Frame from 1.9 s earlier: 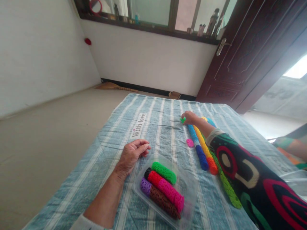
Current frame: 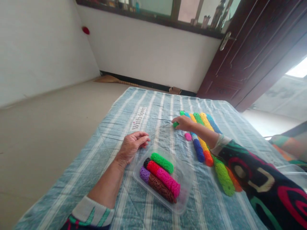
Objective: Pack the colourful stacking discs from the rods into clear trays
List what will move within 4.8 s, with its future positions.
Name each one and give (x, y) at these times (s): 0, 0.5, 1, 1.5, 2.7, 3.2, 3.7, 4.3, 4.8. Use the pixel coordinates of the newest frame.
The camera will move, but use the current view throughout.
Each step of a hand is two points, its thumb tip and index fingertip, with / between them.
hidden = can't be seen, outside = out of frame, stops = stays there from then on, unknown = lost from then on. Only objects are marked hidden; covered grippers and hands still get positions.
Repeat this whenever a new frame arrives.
small bunch of green discs: (176, 125) (175, 126) (175, 148) (168, 145) (165, 139) (166, 140) (169, 141) hidden hidden
left hand: (150, 138)/(148, 137) (150, 138)/(148, 137) (151, 138)/(149, 137) (165, 143)/(165, 142) (169, 145)/(164, 137) (169, 145)/(168, 137) (170, 145)/(171, 138) (170, 159)/(173, 152) (162, 163)/(170, 164)
right hand: (177, 128)/(172, 123) (177, 128)/(174, 127) (175, 151)/(172, 151) (167, 149)/(164, 149) (165, 146)/(161, 140) (168, 142)/(163, 139) (169, 144)/(170, 140) (182, 163)/(179, 168) (172, 174)/(176, 177)

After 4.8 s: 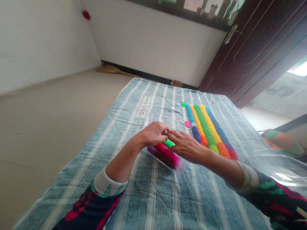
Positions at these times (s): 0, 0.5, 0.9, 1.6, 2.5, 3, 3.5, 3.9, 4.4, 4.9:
left hand: (165, 139)/(171, 139) (160, 138)/(162, 140) (163, 148)/(163, 153) (166, 150)/(169, 154) (168, 150)/(168, 154) (166, 149)/(165, 154) stops
right hand: (172, 149)/(175, 152) (174, 146)/(171, 150) (176, 145)/(170, 147) (175, 142)/(173, 143) (176, 141)/(177, 141) (189, 108)/(187, 109) (180, 104)/(181, 102) (183, 108)/(179, 103) (182, 108)/(177, 105) (177, 107)/(178, 106)

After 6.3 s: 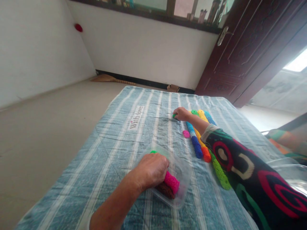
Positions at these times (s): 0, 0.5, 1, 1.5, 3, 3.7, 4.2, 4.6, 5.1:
small bunch of green discs: (174, 116) (177, 163) (175, 169) (173, 175) (176, 169) (175, 168) (173, 167) (171, 165) (171, 164)
left hand: (166, 171)/(164, 175) (166, 169)/(165, 176) (167, 172)/(164, 176) (167, 169)/(167, 171) (168, 163)/(169, 165) (166, 163)/(167, 165) (165, 164)/(167, 166) (165, 165)/(167, 167) (169, 168)/(168, 169)
right hand: (177, 117)/(175, 118) (179, 159)/(179, 166) (173, 168)/(173, 171) (174, 165)/(171, 169) (181, 167)/(176, 165) (179, 166)/(173, 164) (179, 163)/(176, 165) (174, 161)/(175, 164) (173, 160)/(174, 162)

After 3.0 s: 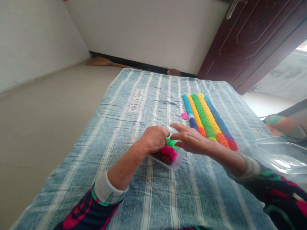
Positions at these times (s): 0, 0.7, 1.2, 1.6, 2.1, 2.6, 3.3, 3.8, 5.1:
small bunch of green discs: (171, 142) (170, 142) (168, 141) (167, 140) (167, 138) (168, 140) (170, 141) stops
right hand: (176, 143)/(172, 141) (174, 143)/(169, 141) (175, 140)/(172, 142) (170, 139)/(171, 141) (170, 137)/(170, 140) (172, 137)/(169, 138) (179, 148)/(175, 145) (177, 143)/(176, 143) (176, 142)/(178, 146)

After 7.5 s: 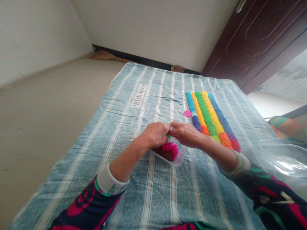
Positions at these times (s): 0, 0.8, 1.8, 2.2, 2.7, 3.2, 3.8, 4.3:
left hand: (166, 137)/(166, 137) (162, 145)/(162, 144) (170, 151)/(174, 149) (172, 154)/(175, 149) (173, 153)/(174, 150) (174, 153)/(174, 149) (175, 152)/(173, 153) (174, 150)/(171, 153)

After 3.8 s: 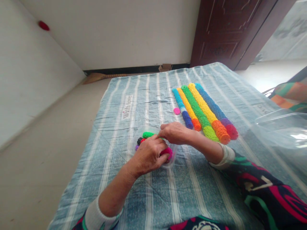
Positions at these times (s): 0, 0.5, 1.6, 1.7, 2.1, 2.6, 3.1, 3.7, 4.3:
right hand: (166, 136)/(165, 139) (164, 136)/(163, 139) (165, 139)/(166, 143) (165, 140)/(166, 143) (163, 139)/(162, 141) (162, 137)/(161, 139) (161, 139)/(162, 139) stops

